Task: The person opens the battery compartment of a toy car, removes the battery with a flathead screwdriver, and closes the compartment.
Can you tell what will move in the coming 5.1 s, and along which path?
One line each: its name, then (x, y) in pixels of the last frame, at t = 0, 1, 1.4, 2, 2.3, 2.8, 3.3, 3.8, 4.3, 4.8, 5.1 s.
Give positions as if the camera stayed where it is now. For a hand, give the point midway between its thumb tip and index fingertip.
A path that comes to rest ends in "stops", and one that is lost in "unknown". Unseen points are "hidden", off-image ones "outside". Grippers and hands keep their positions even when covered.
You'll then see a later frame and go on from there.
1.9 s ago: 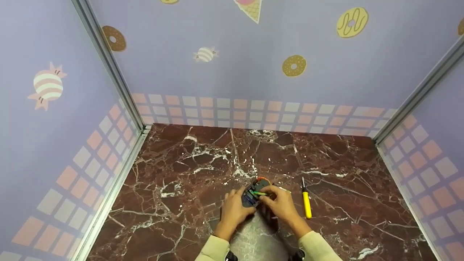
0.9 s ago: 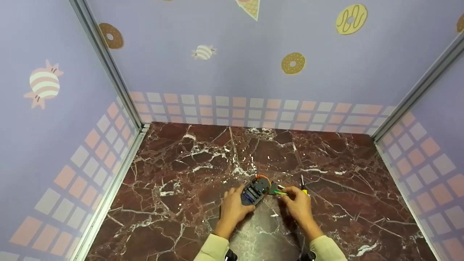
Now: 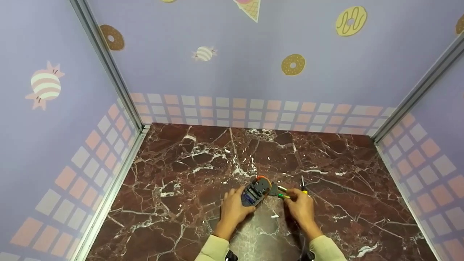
right hand: (283, 192) (283, 194) (284, 194) (281, 191) (279, 193) (267, 191) (258, 192) (251, 196) (250, 195) stops

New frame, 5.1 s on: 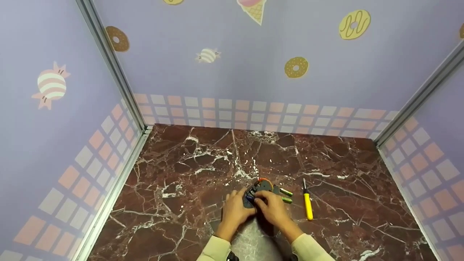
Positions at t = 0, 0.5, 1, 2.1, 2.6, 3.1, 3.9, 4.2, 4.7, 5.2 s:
blue battery: (251, 197) (251, 197) (252, 197) (268, 196) (274, 199) (278, 203) (281, 205) stops
right hand: (252, 194) (251, 191) (251, 192) (269, 194) (275, 196) (278, 199) (282, 201) stops

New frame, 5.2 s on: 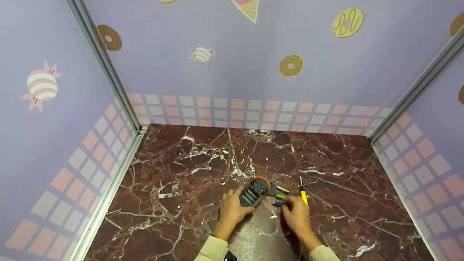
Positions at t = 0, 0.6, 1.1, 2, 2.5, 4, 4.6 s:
right hand: (281, 199) (268, 195) (260, 192) (258, 191) (258, 189) (253, 190) (258, 185)

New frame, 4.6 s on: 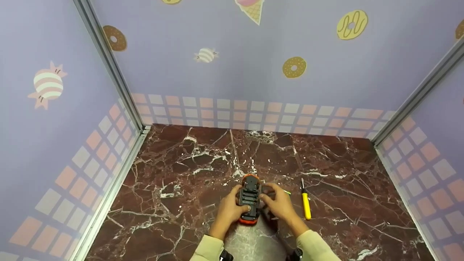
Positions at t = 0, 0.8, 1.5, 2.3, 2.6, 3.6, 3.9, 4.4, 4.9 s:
black battery cover: (270, 191) (270, 189) (268, 189) (267, 189) (267, 188) (269, 183) (265, 183) (255, 189) (250, 195)
right hand: (260, 187) (264, 183) (263, 185) (264, 182) (264, 181) (268, 176) (265, 175) (255, 180) (249, 185)

